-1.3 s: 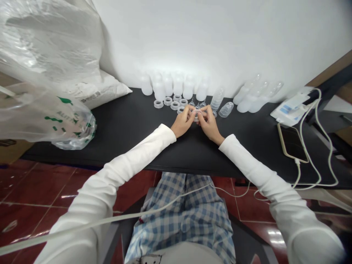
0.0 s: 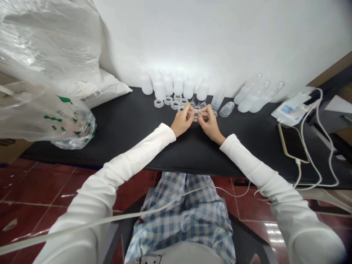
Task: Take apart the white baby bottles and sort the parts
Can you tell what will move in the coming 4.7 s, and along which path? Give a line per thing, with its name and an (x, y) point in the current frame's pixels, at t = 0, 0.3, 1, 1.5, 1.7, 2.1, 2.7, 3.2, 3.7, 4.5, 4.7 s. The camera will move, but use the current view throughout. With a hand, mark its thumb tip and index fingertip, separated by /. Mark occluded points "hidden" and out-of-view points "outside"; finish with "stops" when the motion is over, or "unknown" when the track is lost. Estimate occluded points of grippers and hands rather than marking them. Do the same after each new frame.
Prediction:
clear silicone nipple: (196, 118) (196, 119) (196, 119) (196, 120) (197, 119) (197, 116) (196, 119) (193, 114) (190, 114) (197, 116) (197, 115)
left hand: (199, 112)/(193, 115) (199, 113)/(193, 115) (199, 114)/(193, 116) (200, 113)/(194, 116) (199, 113)/(194, 114) (199, 118)/(193, 113) (200, 116)/(193, 117) (197, 112)/(191, 111) (192, 113)/(188, 106) (165, 96)/(153, 85) (164, 96)/(155, 89)
right hand: (197, 113)/(200, 115) (197, 114)/(199, 115) (196, 113)/(200, 115) (196, 113)/(201, 116) (197, 112)/(201, 115) (195, 115)/(200, 113) (194, 114)/(200, 116) (204, 108)/(201, 110) (196, 113)/(200, 112) (198, 112)/(203, 113) (200, 111)/(203, 112)

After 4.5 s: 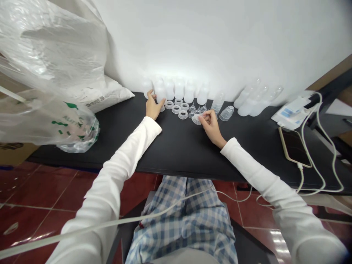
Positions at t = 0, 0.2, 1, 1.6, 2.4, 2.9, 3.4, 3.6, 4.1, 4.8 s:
white baby bottle body: (161, 93) (161, 94) (188, 114) (184, 118) (184, 117) (186, 118) (184, 118) (185, 119) (185, 122) (184, 122)
white screw ring: (197, 119) (198, 119) (205, 113) (199, 116) (199, 117) (201, 119) (200, 117) (199, 118) (201, 122) (198, 123)
clear silicone nipple: (197, 120) (197, 119) (209, 114) (203, 116) (204, 118) hidden hidden hidden hidden hidden
left hand: (166, 100)/(154, 89) (165, 101)/(157, 94) (184, 119)/(187, 108) (182, 121)/(182, 112) (182, 121)/(182, 111) (183, 122)/(183, 112) (181, 120)/(182, 111) (182, 121)/(182, 112) stops
right hand: (199, 116)/(203, 117) (200, 115)/(203, 116) (208, 111)/(210, 113) (202, 118)/(202, 114) (203, 116)/(202, 118) (207, 112)/(201, 127) (202, 116)/(202, 121) (202, 117)/(203, 115) (204, 114)/(203, 125) (198, 122)/(198, 125)

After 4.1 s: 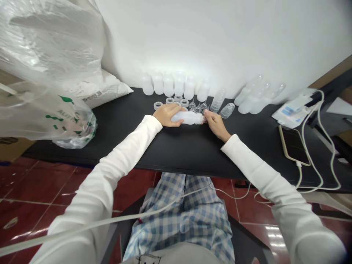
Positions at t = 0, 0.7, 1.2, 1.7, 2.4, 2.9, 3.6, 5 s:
clear dome cap: (228, 109) (228, 109) (228, 109) (228, 109) (228, 109) (228, 109) (228, 109) (209, 112)
right hand: (205, 111)/(203, 122) (198, 119)/(198, 122) (193, 125)/(195, 111) (195, 122)/(194, 114) (201, 115)/(203, 121) (205, 112)/(202, 111) (224, 106)/(229, 100) (202, 116)/(203, 109)

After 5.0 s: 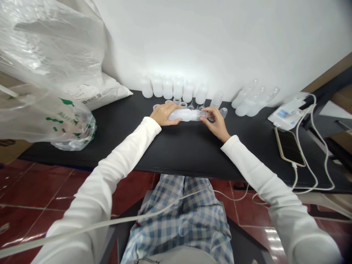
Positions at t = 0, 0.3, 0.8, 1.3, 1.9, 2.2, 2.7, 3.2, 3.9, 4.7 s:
white baby bottle body: (181, 115) (180, 115) (184, 118) (191, 119) (187, 119) (187, 120) (187, 121) (190, 120) (203, 115) (249, 120)
white screw ring: (196, 115) (194, 115) (198, 117) (205, 120) (200, 120) (200, 121) (200, 122) (203, 121) (218, 106) hidden
clear silicone nipple: (201, 115) (200, 115) (203, 117) hidden hidden hidden hidden hidden (226, 103) hidden
clear dome cap: (207, 114) (204, 115) (207, 117) (210, 120) (206, 120) (205, 121) (206, 122) (208, 121) (228, 103) hidden
left hand: (180, 119)/(180, 109) (181, 110)/(179, 112) (187, 113)/(183, 115) (190, 126)/(192, 113) (188, 124)/(186, 114) (188, 126)/(187, 113) (187, 127)/(186, 116) (192, 127)/(188, 114) (190, 124)/(193, 110) (169, 109)/(169, 102)
right hand: (200, 118)/(201, 111) (198, 121)/(198, 112) (202, 115)/(200, 114) (212, 107)/(208, 124) (200, 118)/(200, 115) (201, 118)/(200, 115) (202, 117)/(200, 117) (207, 110)/(203, 118) (216, 111)/(223, 99) (260, 108)/(274, 100)

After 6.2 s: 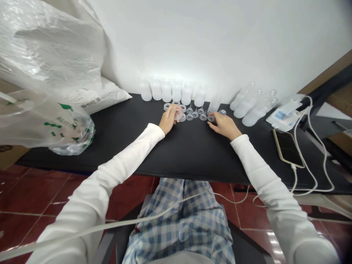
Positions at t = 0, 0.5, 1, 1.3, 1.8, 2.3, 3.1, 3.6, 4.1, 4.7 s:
white screw ring: (178, 114) (189, 117) (195, 119) stops
clear silicone nipple: (211, 118) (196, 122) (195, 122) (196, 120) (195, 119) stops
left hand: (177, 105)/(181, 111) (187, 109)/(188, 113) (194, 112)/(186, 115) (197, 116)/(190, 115) (194, 118)/(189, 114) (195, 120)/(190, 116) (196, 119)/(191, 116) (195, 121)/(190, 117) (195, 117)/(192, 116) (196, 117)/(190, 119)
right hand: (209, 122)/(209, 117) (197, 123)/(197, 117) (195, 118)/(200, 116) (196, 116)/(201, 114) (193, 118)/(196, 114) (191, 121)/(198, 117) (192, 118)/(197, 117) stops

